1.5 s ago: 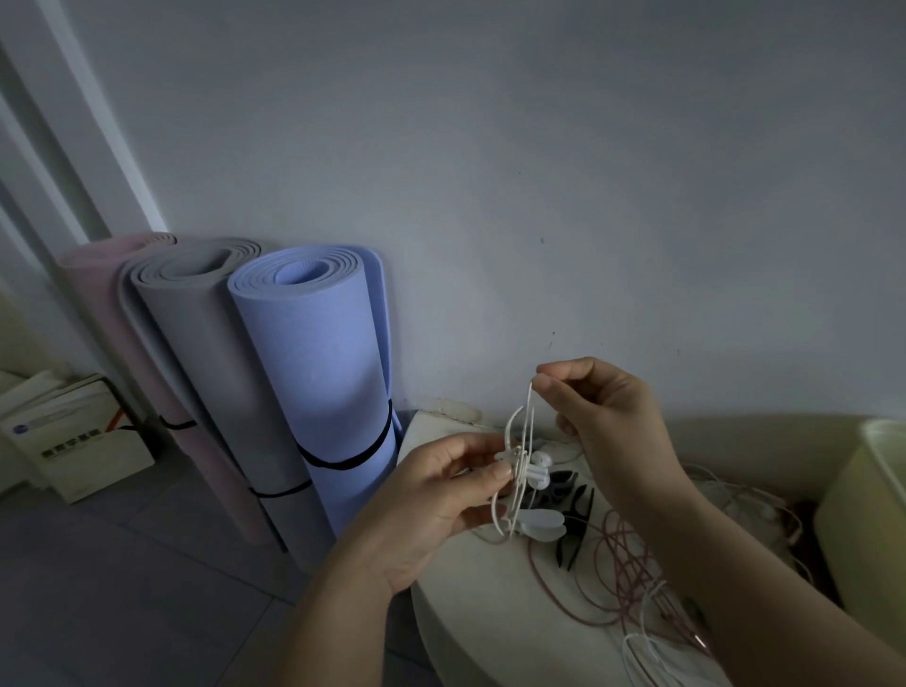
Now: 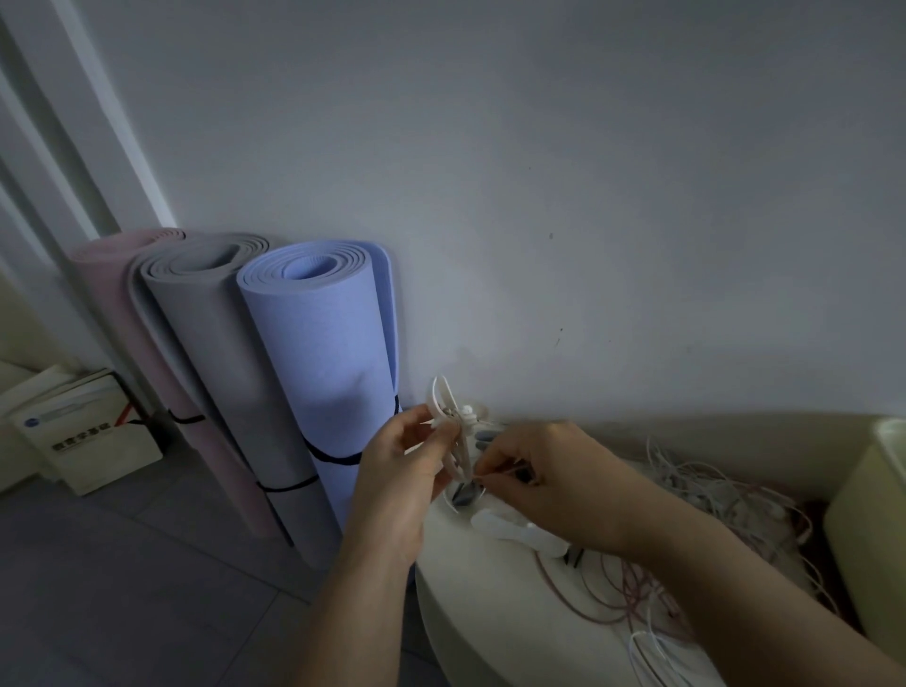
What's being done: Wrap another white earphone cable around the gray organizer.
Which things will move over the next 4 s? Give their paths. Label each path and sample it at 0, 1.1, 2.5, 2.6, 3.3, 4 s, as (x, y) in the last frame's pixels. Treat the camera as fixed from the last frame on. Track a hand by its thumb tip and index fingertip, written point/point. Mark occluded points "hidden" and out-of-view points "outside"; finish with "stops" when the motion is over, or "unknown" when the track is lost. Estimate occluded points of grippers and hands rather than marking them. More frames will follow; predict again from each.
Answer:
white earphones on a cable organizer: (460, 436) (545, 474) (527, 454) (529, 442) (450, 410) (536, 453)
left hand: (451, 417)/(447, 401) (548, 471)/(551, 438) (517, 453)/(527, 426) (515, 448)/(526, 414) (435, 410)/(447, 397) (529, 449)/(533, 421)
right hand: (479, 465)/(468, 475) (571, 409)/(558, 408) (540, 383)/(538, 391) (530, 400)/(520, 413) (483, 446)/(469, 450) (542, 375)/(553, 400)

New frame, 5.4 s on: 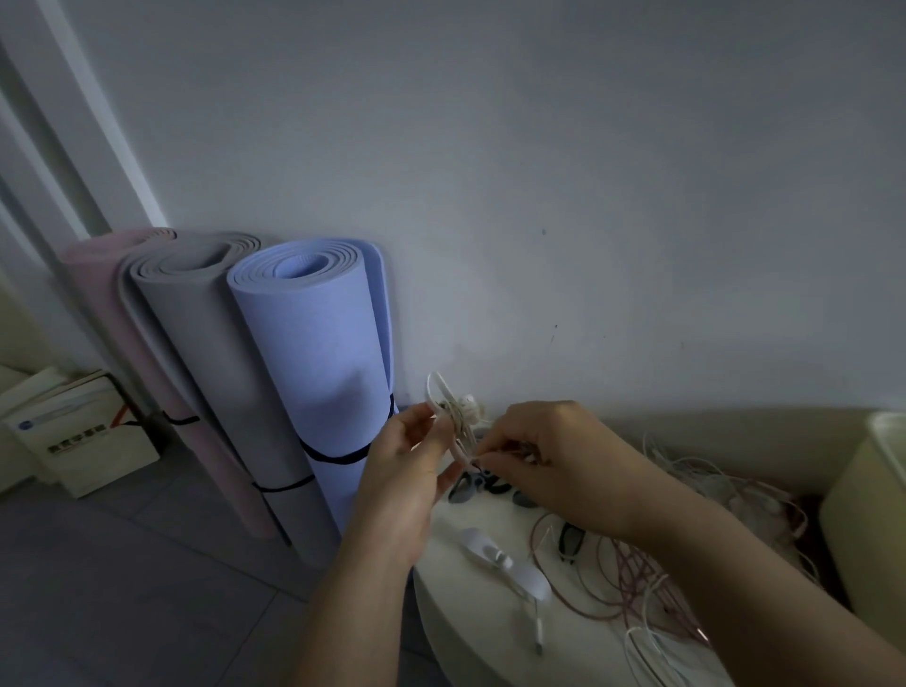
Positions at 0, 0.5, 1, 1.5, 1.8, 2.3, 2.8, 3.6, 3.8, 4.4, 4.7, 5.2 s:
white earphones on a cable organizer: (456, 421) (517, 460) (528, 480) (452, 395) (439, 405) (452, 416) (525, 472) (430, 397) (426, 406) (517, 457) (523, 451) (454, 395)
left hand: (445, 412)/(446, 402) (503, 459)/(516, 434) (513, 476)/(532, 449) (442, 398)/(462, 370) (429, 401)/(440, 388) (445, 405)/(437, 389) (510, 472)/(526, 443) (417, 394)/(429, 379) (416, 401)/(422, 390) (508, 452)/(521, 424) (509, 450)/(521, 421) (450, 400)/(466, 375)
right hand: (476, 449)/(469, 456) (512, 407)/(534, 415) (526, 394)/(551, 428) (472, 426)/(457, 443) (469, 446)/(458, 454) (473, 450)/(468, 458) (537, 384)/(546, 390) (467, 438)/(447, 436) (467, 445)/(459, 447) (523, 384)/(538, 399) (539, 369)/(539, 393) (484, 426)/(472, 447)

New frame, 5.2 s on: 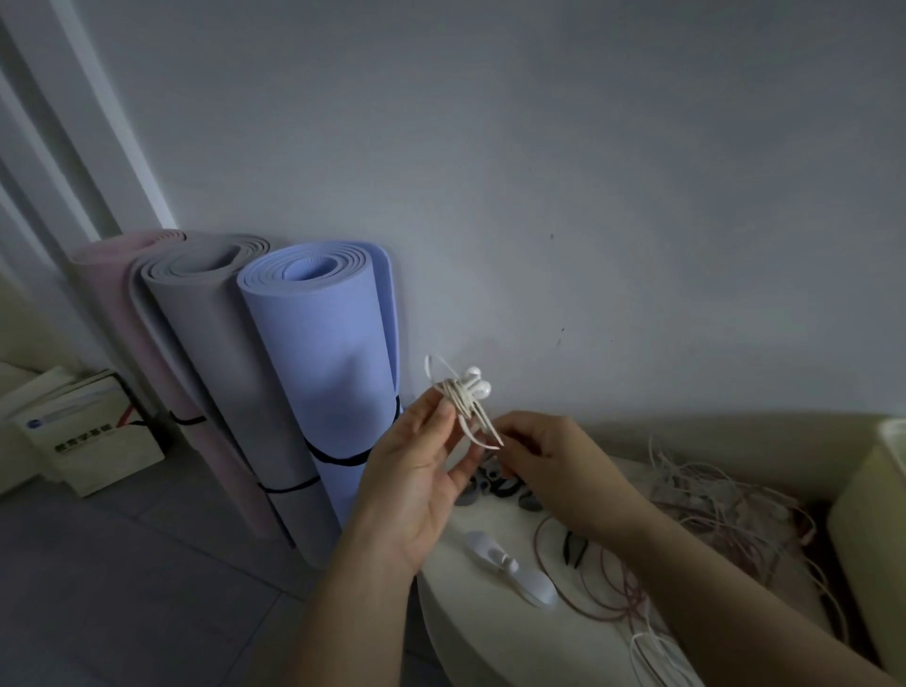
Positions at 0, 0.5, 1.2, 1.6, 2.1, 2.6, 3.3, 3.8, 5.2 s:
white earphones on a cable organizer: (463, 398) (456, 409) (476, 425) (513, 448) (508, 424) (515, 433) (522, 426) (523, 456) (464, 446)
left hand: (459, 404)/(475, 378) (443, 403)/(443, 394) (483, 409)/(473, 401) (530, 442)/(529, 408) (515, 436)/(509, 405) (510, 428)/(522, 415) (513, 431)/(520, 409) (520, 463)/(542, 429) (443, 402)/(457, 402)
right hand: (492, 430)/(480, 450) (485, 450)/(477, 462) (498, 425)/(497, 435) (524, 400)/(534, 394) (541, 388)/(538, 393) (569, 415)/(557, 411) (566, 419)/(549, 408) (550, 429)/(539, 422) (510, 469)/(509, 462)

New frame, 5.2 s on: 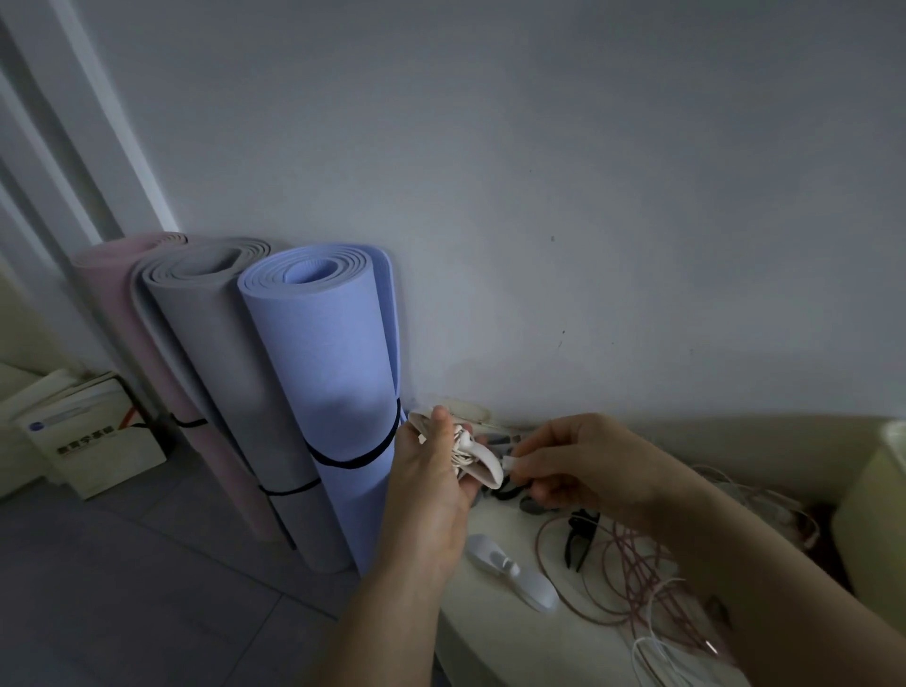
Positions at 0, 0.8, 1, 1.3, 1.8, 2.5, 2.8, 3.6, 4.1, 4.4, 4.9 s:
white earphones on a cable organizer: (464, 449) (461, 455) (488, 463) (487, 460) (497, 461) (493, 443) (498, 447) (488, 453) (484, 454) (483, 456) (486, 444)
left hand: (443, 404)/(458, 404) (441, 408)/(439, 407) (486, 414)/(499, 409) (479, 414)/(499, 410) (503, 429)/(518, 412) (488, 423)/(489, 391) (494, 422)/(497, 394) (483, 429)/(510, 408) (478, 425)/(502, 406) (488, 407)/(504, 402) (495, 425)/(509, 401)
right hand: (511, 472)/(509, 465) (511, 453)/(508, 446) (518, 437)/(518, 434) (521, 425)/(522, 427) (518, 434)/(510, 432) (507, 424)/(500, 412) (512, 423)/(492, 413) (499, 419)/(474, 412) (503, 425)/(473, 403) (494, 424)/(477, 415) (506, 410)/(485, 403)

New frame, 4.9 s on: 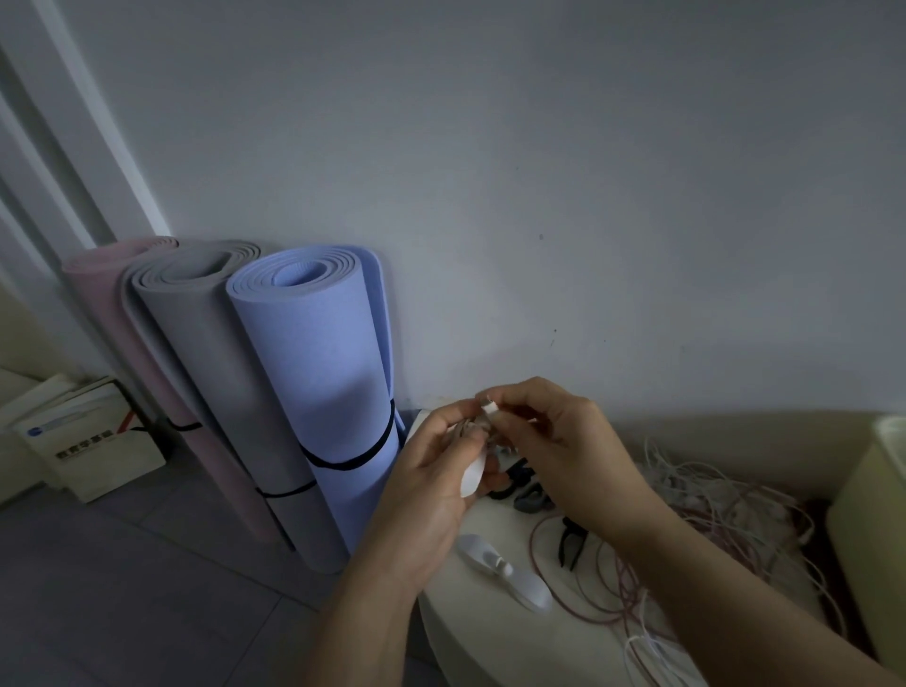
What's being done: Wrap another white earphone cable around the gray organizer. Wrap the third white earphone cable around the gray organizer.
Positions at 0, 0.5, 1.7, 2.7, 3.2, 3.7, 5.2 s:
white earphones on a cable organizer: (474, 445) (473, 447) (481, 439) (518, 447) (852, 421) outside outside
white wired earphones: (651, 647) (651, 647) (651, 647) (651, 647) (651, 647) (651, 647) (651, 537)
left hand: (483, 425)/(498, 401) (503, 456)/(506, 425) (512, 444)/(507, 421) (533, 468)/(525, 417) (667, 454)/(664, 410) (762, 504)/(770, 471) (668, 510)/(684, 498)
right hand: (494, 411)/(473, 404) (489, 427)/(478, 426) (499, 414)/(503, 421) (555, 441)/(539, 415) outside outside (699, 673)/(692, 647)

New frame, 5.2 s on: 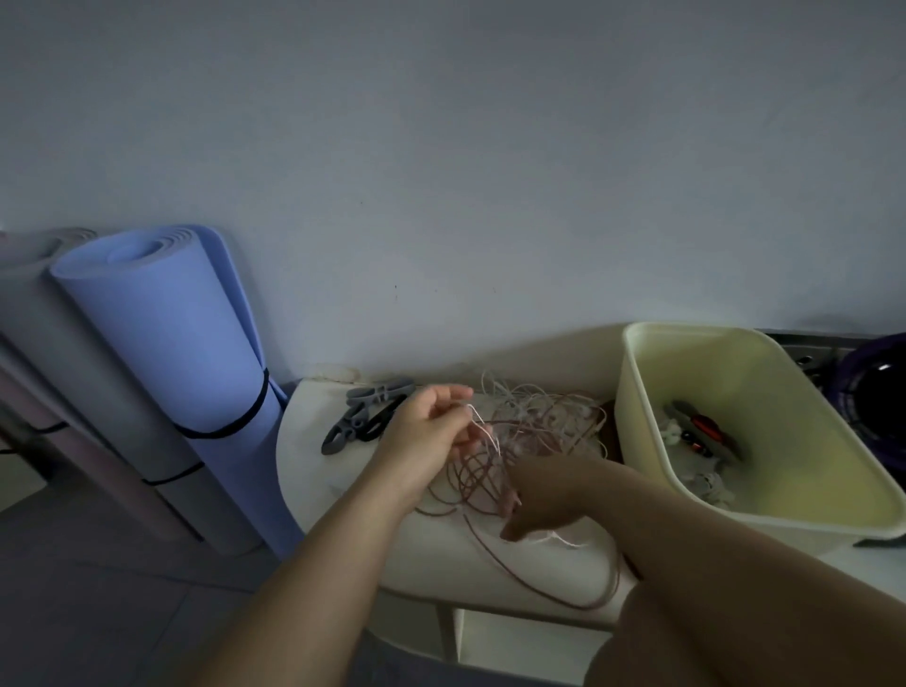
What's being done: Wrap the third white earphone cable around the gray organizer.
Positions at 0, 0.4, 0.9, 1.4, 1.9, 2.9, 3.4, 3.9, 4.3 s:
white wired earphones: (491, 446) (548, 342) (536, 172) (528, 138) (537, 131) outside (401, 57) (398, 86) (322, 238)
left hand: (466, 408)/(474, 395) (444, 351)/(455, 335) (483, 149)/(517, 121) (585, 89)/(595, 106) (596, 108)/(587, 126) outside outside (342, 21)/(379, 35) (258, 191)/(286, 211)
right hand: (498, 524)/(503, 513) (542, 313)/(541, 364) outside/(559, 58) outside outside (547, 218)/(553, 240) outside outside (395, 74)/(364, 77)

